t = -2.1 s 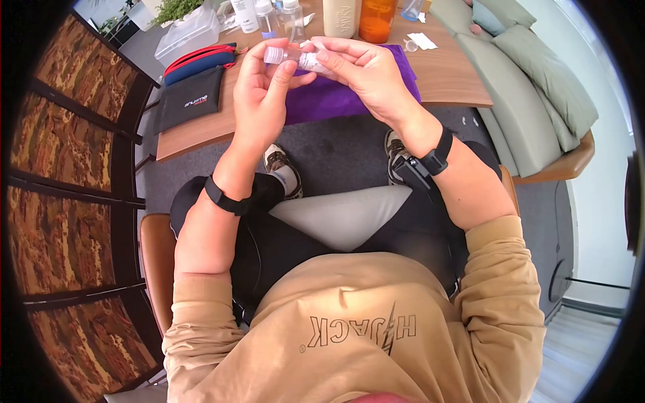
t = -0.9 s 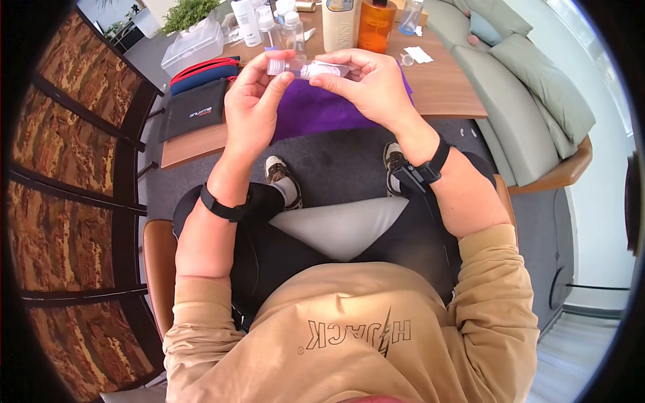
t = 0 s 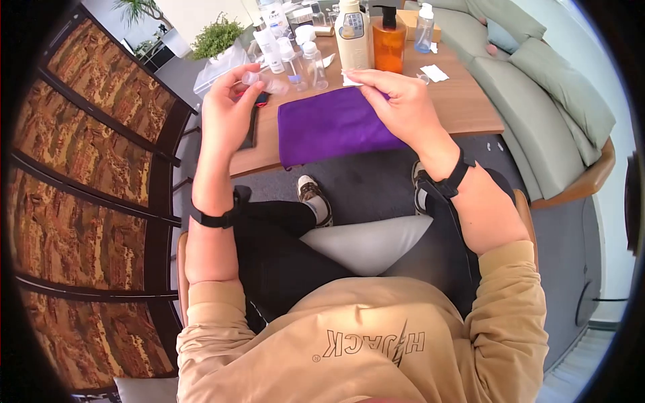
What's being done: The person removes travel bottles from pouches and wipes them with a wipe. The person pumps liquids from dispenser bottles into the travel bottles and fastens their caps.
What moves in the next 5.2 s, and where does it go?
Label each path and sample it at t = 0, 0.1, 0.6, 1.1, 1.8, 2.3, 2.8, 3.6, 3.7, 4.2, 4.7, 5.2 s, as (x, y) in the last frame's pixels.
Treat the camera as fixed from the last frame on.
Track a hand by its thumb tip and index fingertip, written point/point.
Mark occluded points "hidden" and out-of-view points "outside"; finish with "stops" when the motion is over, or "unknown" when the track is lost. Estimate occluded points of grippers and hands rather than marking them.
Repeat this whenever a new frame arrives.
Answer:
tiny clear bottle with white cap: (265, 83) (261, 84) (276, 84) (279, 85) (276, 82) (278, 87) stops
white wipe: (351, 79) (353, 75) (359, 76) (363, 74) (363, 74) (363, 75) (372, 57) (331, 64) (336, 67) (353, 94) (360, 108) (343, 100)
clear spray bottle with cap: (291, 64) (291, 64) (291, 64) (291, 64) (291, 64) (292, 63) (309, 73) (344, 102) (342, 101) (342, 97) (344, 98) (324, 90)
left hand: (260, 83)/(257, 67) (257, 80)/(254, 63) (273, 77)/(267, 62) (280, 74)/(273, 63) (272, 76)/(268, 58) (293, 62)/(275, 35) (306, 73)/(291, 39) (346, 105)/(341, 89) (345, 104)/(342, 87) (342, 106)/(324, 77) (340, 123)/(334, 85) (329, 97)/(323, 83)
right hand: (363, 87)/(352, 74) (365, 84)/(354, 71) (370, 84)/(360, 72) (374, 81)/(364, 70) (374, 81)/(364, 70) (374, 82)/(364, 72) (380, 62)/(373, 51) (338, 82)/(327, 61) (339, 80)/(331, 60) (337, 101)/(336, 78) (341, 121)/(351, 113) (336, 116)/(332, 84)

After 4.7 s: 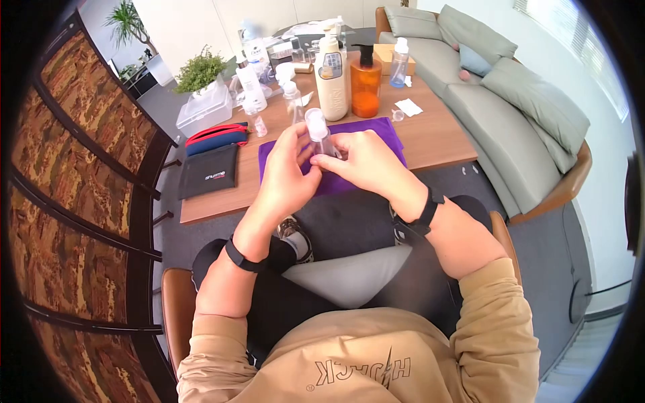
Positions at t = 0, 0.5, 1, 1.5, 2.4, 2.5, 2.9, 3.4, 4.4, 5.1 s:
white wipe: (338, 149) (321, 142) (305, 136) (288, 139) (288, 146) (293, 145) (293, 154) (289, 144) (307, 152) (312, 134)
clear spray bottle with cap: (322, 139) (303, 133) (296, 137) (286, 144) (285, 147) (286, 147) (286, 145) (278, 148) (270, 147) (300, 146)
left hand: (318, 164)/(313, 126) (309, 139)/(303, 124) (306, 148)/(298, 122) (293, 148)/(283, 115) (259, 134)/(291, 119) (269, 135)/(291, 119) (275, 137)/(288, 119) (264, 134)/(282, 120) (289, 145)/(272, 114) (297, 148)/(299, 122)
right hand: (320, 162)/(329, 153) (315, 158)/(311, 127) (311, 160)/(300, 123) (321, 165)/(287, 134) (320, 180)/(279, 156) (321, 178)/(281, 152) (320, 182)/(283, 143) (303, 175)/(293, 142) (305, 151)/(288, 155) (306, 151)/(305, 117)

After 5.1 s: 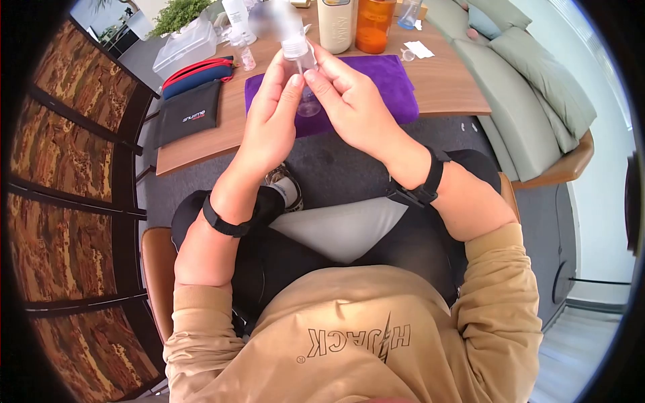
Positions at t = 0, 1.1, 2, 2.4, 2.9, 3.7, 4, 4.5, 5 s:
white wipe: (313, 58) (307, 76) (308, 78) (308, 80) (308, 79) (327, 57) (362, 22) (353, 27) (344, 37)
clear spray bottle with cap: (299, 69) (228, 17) (250, 13) (259, 30) (260, 34) (260, 41) stops
clear travel bottle with white pump: (290, 30) (290, 30) (290, 30) (290, 30) (290, 30) (291, 29) (326, 54) (327, 68) (330, 73)
left hand: (294, 75)/(297, 47) (231, 21)/outside (256, 10)/outside (262, 28)/(249, 4) (258, 31)/(246, 6) (283, 3)/outside (304, 8)/(308, 3) (333, 64)/(303, 27) (331, 79)/(318, 53)
right hand: (306, 78)/(306, 40) (312, 79)/(298, 82) (315, 79)/(299, 86) (315, 82)/(300, 89) (316, 82)/(301, 89) (335, 61)/(318, 66) (367, 29)/(351, 27) (362, 34)/(349, 33) (343, 49)/(333, 38)

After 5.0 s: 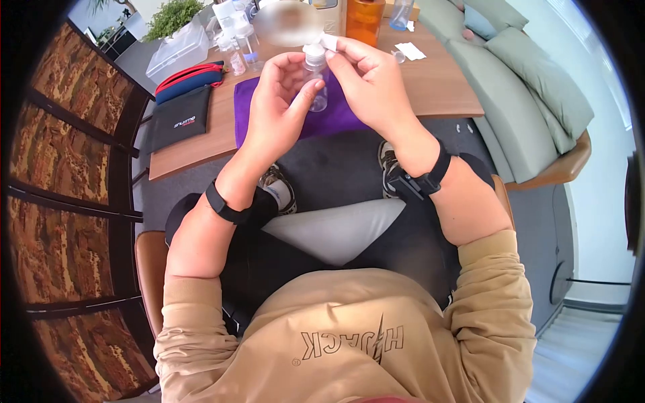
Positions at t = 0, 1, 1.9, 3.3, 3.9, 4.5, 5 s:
white wipe: (328, 42) (318, 45) (314, 46) (313, 64) (313, 61) (301, 66) (300, 76)
clear travel bottle with white pump: (316, 78) (313, 77) (313, 77) (299, 72) (301, 71) (288, 66) (283, 67)
left hand: (316, 85)/(303, 58) (313, 83)/(305, 57) (308, 79)/(312, 54) (301, 76)/(297, 52) (298, 74)/(299, 47) (295, 74)/(281, 51) (290, 70)/(284, 47)
right hand: (327, 55)/(317, 43) (322, 60)/(316, 45) (318, 59)/(314, 39) (315, 68)/(312, 65) (308, 78)/(305, 70) (292, 96)/(296, 60) (289, 107)/(304, 90)

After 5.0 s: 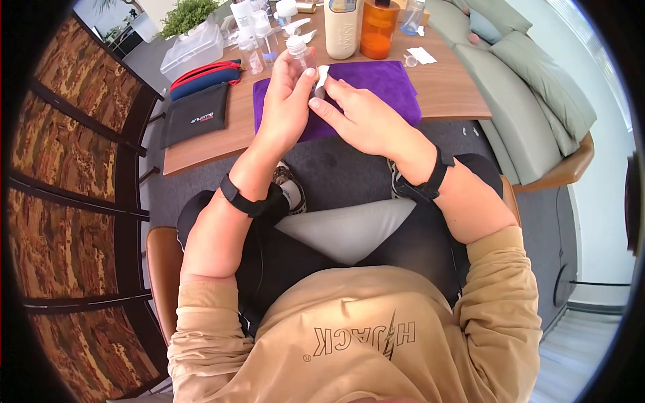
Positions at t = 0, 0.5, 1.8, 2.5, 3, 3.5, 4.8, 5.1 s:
white wipe: (322, 76) (334, 64) (330, 58) (304, 74) (304, 61) (290, 85) (301, 69) (308, 60)
clear travel bottle with white pump: (305, 65) (320, 70) (318, 71) (291, 70) (304, 71) (287, 75) (302, 59) (304, 64)
left hand: (311, 69)/(305, 47) (324, 78)/(321, 47) (324, 78)/(314, 45) (296, 61)/(289, 46) (272, 58)/(300, 45) (252, 57)/(297, 49) (274, 55)/(306, 45) (293, 62)/(305, 48)
right hand: (313, 104)/(324, 89) (325, 79)/(326, 74) (346, 57)/(322, 52) (315, 109)/(305, 65) (309, 112)/(303, 55) (315, 117)/(292, 81) (328, 95)/(302, 69) (325, 97)/(304, 71)

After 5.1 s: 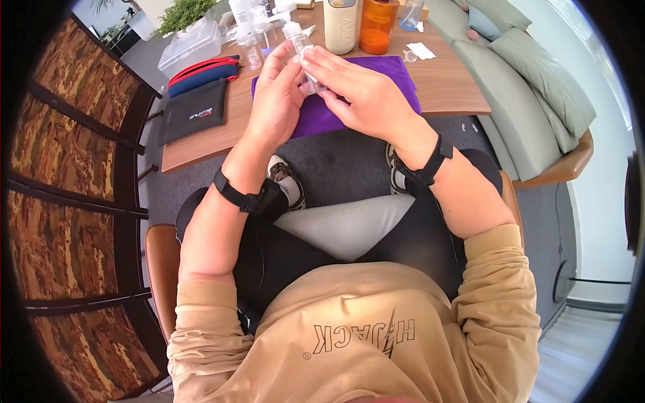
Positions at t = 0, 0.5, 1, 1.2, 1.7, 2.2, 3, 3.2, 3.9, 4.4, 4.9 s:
white wipe: (307, 54) (303, 56) (306, 46) (303, 52) (308, 57) (314, 74) (314, 89) (314, 88) (376, 28) stops
clear travel bottle with white pump: (303, 58) (299, 60) (304, 65) (298, 67) (298, 67) (293, 65) (293, 67) (291, 66) (296, 10) (295, 9) outside
left hand: (292, 57)/(305, 43) (293, 58)/(302, 44) (307, 63)/(309, 47) (300, 58)/(311, 47) (281, 54)/(303, 43) (283, 56)/(286, 41) (306, 65)/(286, 41) (306, 64)/(287, 41) (307, 17)/outside (299, 18)/outside outside
right hand: (325, 91)/(303, 65) (323, 96)/(304, 61) (321, 101)/(304, 50) (319, 99)/(308, 48) (314, 103)/(312, 48) (313, 94)/(313, 68) (325, 74)/(314, 78) (326, 75)/(321, 75) (384, 26)/(381, 23) stops

